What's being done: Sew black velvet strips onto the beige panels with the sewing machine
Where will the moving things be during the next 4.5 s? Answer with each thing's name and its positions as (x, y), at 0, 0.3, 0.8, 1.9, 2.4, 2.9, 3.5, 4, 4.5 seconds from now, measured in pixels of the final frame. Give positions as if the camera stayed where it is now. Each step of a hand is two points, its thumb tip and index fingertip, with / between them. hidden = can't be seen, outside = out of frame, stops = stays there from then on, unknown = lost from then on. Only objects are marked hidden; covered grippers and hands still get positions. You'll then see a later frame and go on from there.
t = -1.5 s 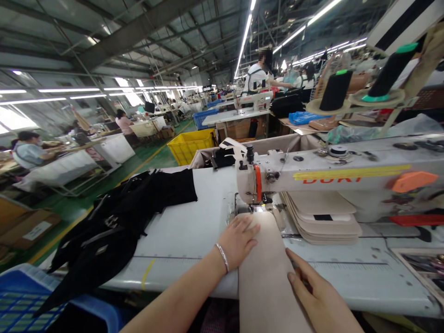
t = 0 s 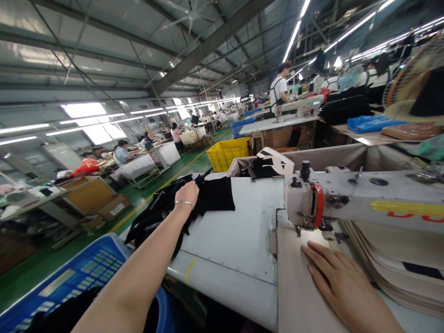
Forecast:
beige panel: (300, 285) (303, 294) (317, 319) outside (340, 332) outside (333, 301) (327, 273) (320, 255)
black velvet piece with zipper: (194, 190) (241, 260) (255, 289) (277, 302) (279, 301) (278, 302) (279, 281) (276, 264) (273, 249)
left hand: (200, 186)/(200, 188) (253, 222)/(251, 225) (289, 241)/(288, 233) (294, 236)/(297, 235) (301, 257)/(306, 247) (298, 255)/(305, 246) outside outside/(318, 332) (303, 322)/(319, 322)
right hand: (313, 271)/(305, 248) (314, 270)/(304, 248) (317, 267)/(307, 251) (311, 266)/(304, 244) (315, 266)/(305, 245) (320, 269)/(307, 247) (333, 312)/(313, 278) (332, 307)/(311, 275) (332, 306)/(311, 274)

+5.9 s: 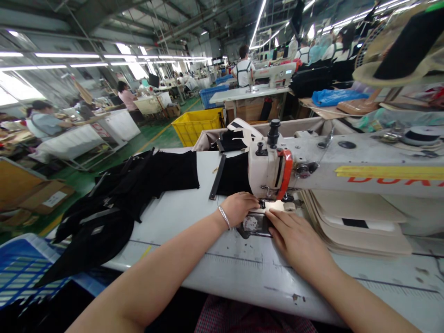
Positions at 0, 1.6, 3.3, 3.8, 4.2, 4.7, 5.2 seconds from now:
beige panel: (273, 204) (239, 133) stops
black velvet piece with zipper: (234, 178) (216, 141) stops
beige panel: (352, 206) (352, 206) (284, 282) (269, 268) (263, 261) (259, 249) (260, 251)
black velvet piece with zipper: hidden hidden hidden hidden (103, 209) (99, 201) (88, 209)
left hand: (252, 207)/(261, 208) (233, 171)/(236, 165) (266, 255)/(276, 235) (261, 232)/(270, 220) (231, 210)/(243, 200) (147, 182)/(145, 176) (125, 189)/(127, 182)

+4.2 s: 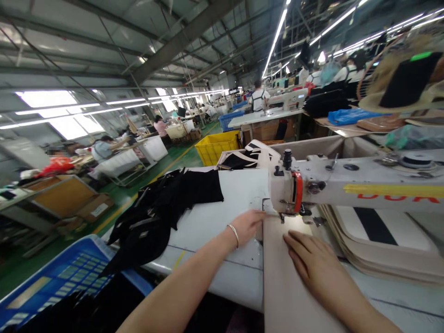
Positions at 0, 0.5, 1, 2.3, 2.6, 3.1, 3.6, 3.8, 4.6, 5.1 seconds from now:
beige panel: (288, 276) (283, 264) (284, 267) (315, 304) (317, 301) (319, 306) (317, 304) (315, 301) (305, 256) (300, 232)
black velvet piece with zipper: (156, 215) (154, 208) (147, 214) (262, 279) (265, 275) (266, 279) (264, 277) (263, 275) (260, 244) (259, 220)
left hand: (254, 223)/(264, 214) (181, 195)/(179, 191) (166, 201)/(167, 195) (277, 225)/(276, 225) (277, 223)/(276, 222) (279, 226)/(281, 226) (280, 233)/(286, 228) (282, 257)/(290, 247) (283, 305)/(299, 301) (280, 267)/(291, 266)
right hand: (295, 257)/(289, 242) (292, 257)/(285, 237) (292, 257)/(286, 237) (292, 244)/(284, 228) (290, 244)/(284, 225) (290, 244)/(284, 227) (296, 245)/(284, 228) (298, 253)/(287, 235) (300, 262)/(289, 242) (299, 261)/(289, 241)

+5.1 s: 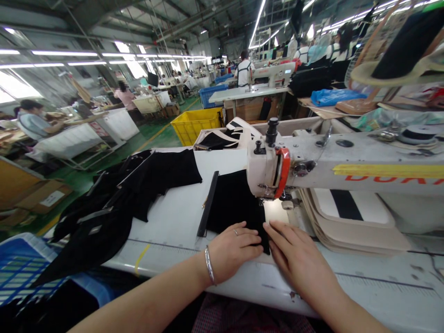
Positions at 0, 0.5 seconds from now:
beige panel: (277, 216) (274, 207)
black velvet piece with zipper: (234, 207) (232, 187)
left hand: (254, 254)/(265, 252) (249, 223)/(261, 222)

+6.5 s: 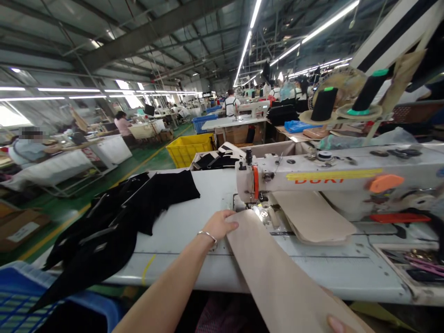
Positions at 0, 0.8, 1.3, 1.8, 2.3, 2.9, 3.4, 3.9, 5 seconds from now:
beige panel: (277, 277) (259, 264) (259, 262) (250, 253) (249, 248) (265, 263) (272, 274) (276, 275) (268, 248)
black velvet piece with zipper: (135, 211) (135, 211) (135, 211) (135, 211) (135, 208) (227, 267) (229, 269) (235, 265) (231, 250)
left hand: (238, 226)/(239, 218) (253, 228)/(255, 217) (251, 224)/(255, 215) (216, 208)/(225, 201) (155, 200)/(157, 198) (235, 223)/(237, 230) (245, 217)/(248, 218) (245, 211)/(246, 212) (256, 297)/(267, 280)

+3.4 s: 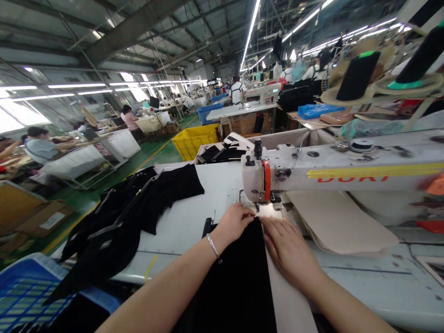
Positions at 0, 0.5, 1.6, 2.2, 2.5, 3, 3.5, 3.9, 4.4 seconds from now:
beige panel: (284, 287) (289, 289) (280, 255) (276, 239) (272, 224) (273, 221) (272, 217) (271, 214) (270, 208)
black velvet piece with zipper: (234, 277) (241, 273) (237, 255) (237, 240) (235, 226) (236, 217) (235, 207) (233, 196) (231, 184)
left hand: (252, 218)/(256, 218) (252, 210)/(254, 211) (265, 315)/(279, 296) (260, 296)/(271, 286) (258, 278)/(271, 275) (256, 262)/(267, 260) (256, 250)/(266, 247) (253, 231)/(263, 230) (251, 213)/(258, 214)
right hand: (268, 238)/(260, 220) (264, 238)/(259, 218) (275, 252)/(264, 233) (273, 249)/(262, 230) (275, 249)/(263, 230) (278, 251)/(264, 233) (280, 252)/(264, 234) (279, 245)/(264, 228) (268, 229)/(261, 215)

